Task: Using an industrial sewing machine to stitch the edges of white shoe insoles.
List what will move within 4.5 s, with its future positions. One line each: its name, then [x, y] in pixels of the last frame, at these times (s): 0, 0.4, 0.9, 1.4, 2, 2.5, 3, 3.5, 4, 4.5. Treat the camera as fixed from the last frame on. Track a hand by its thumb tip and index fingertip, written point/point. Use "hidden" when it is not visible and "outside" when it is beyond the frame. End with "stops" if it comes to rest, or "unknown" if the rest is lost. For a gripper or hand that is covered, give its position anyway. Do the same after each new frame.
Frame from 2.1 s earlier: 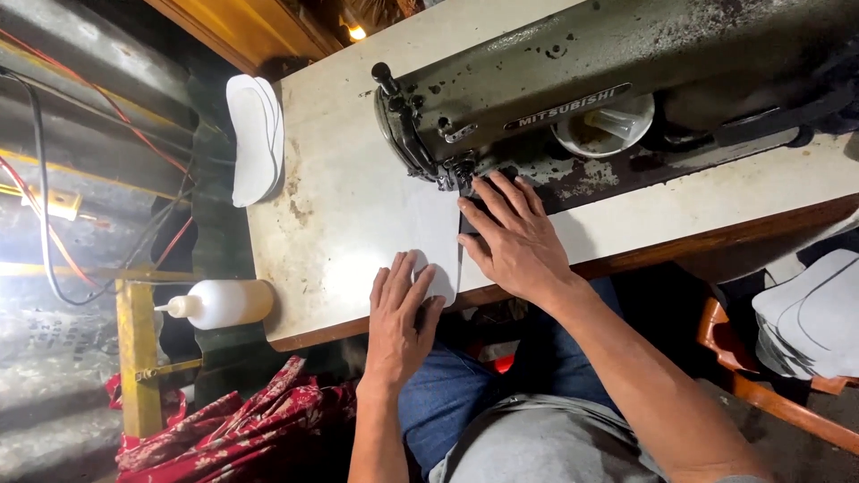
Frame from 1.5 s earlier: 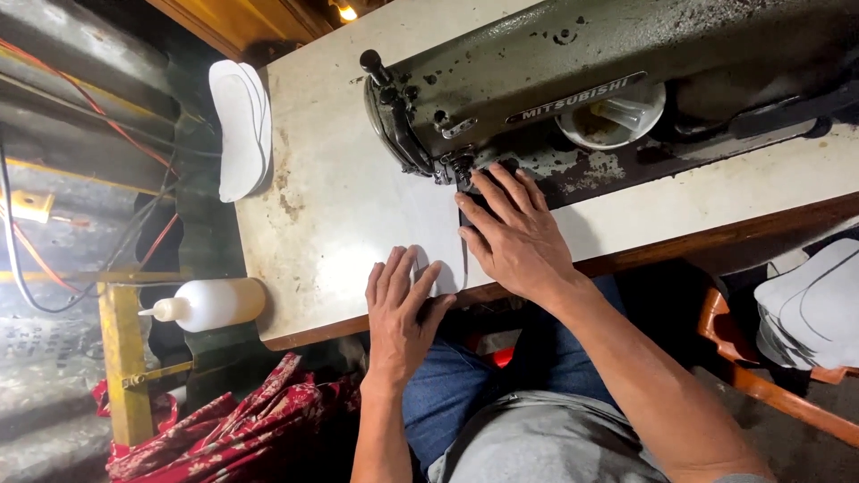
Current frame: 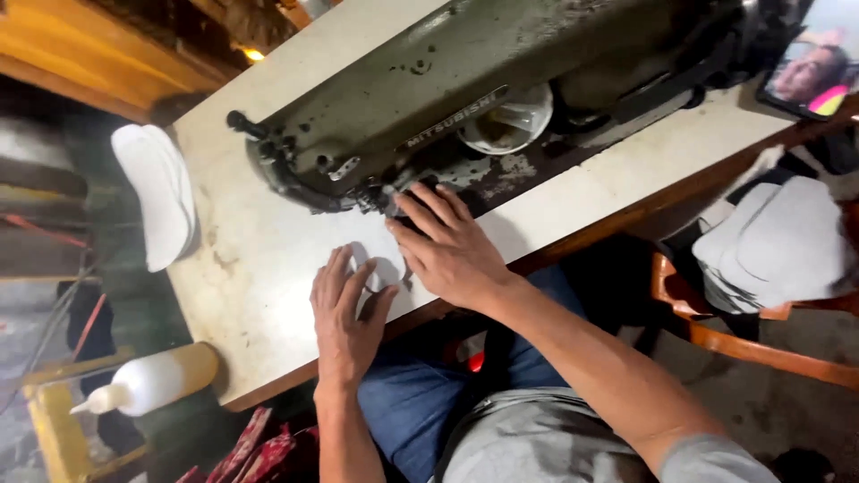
white shoe insole: [372, 241] [370, 237] [368, 233] [365, 229] [357, 226] [356, 222] [355, 221] [284, 198] [296, 242] [327, 267]
left hand: [400, 290]/[374, 262] [395, 281]/[368, 251] [388, 271]/[364, 241] [381, 261]/[361, 232] [368, 252]/[356, 223] [365, 242]/[353, 217] [369, 234]/[351, 216] [376, 245]/[351, 220] [380, 252]/[351, 231] [385, 267]/[354, 241]

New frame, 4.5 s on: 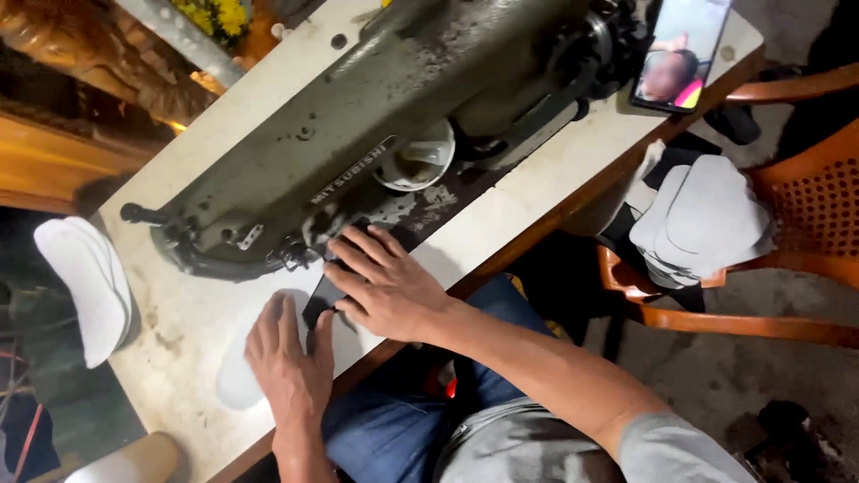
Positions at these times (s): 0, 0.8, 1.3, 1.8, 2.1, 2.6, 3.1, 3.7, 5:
white shoe insole: [266, 329] [310, 313] [322, 315] [323, 306] [323, 302] [323, 298] [322, 293] [322, 287] [324, 272]
left hand: [327, 316]/[291, 297] [364, 379]/[325, 348] [371, 383]/[371, 354] [372, 374]/[366, 342] [380, 374]/[354, 339] [378, 364]/[352, 331] [374, 355]/[332, 319] [361, 336]/[323, 312] [358, 323]/[314, 289]
right hand: [336, 306]/[326, 268] [337, 304]/[322, 269] [343, 294]/[326, 269] [348, 295]/[330, 270] [347, 293]/[329, 269] [348, 295]/[332, 269] [352, 297]/[337, 269] [360, 300]/[347, 266] [352, 291]/[342, 248]

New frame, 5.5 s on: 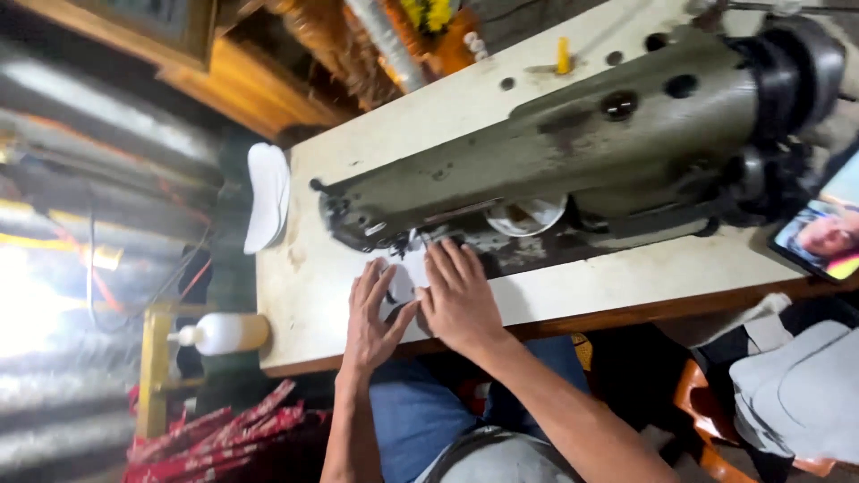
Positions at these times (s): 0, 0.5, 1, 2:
white shoe insole: [407, 266] [403, 267] [399, 260] [390, 251]
left hand: [420, 302]/[396, 265] [415, 293]/[391, 255] [410, 284]/[391, 245] [409, 266]/[393, 220]

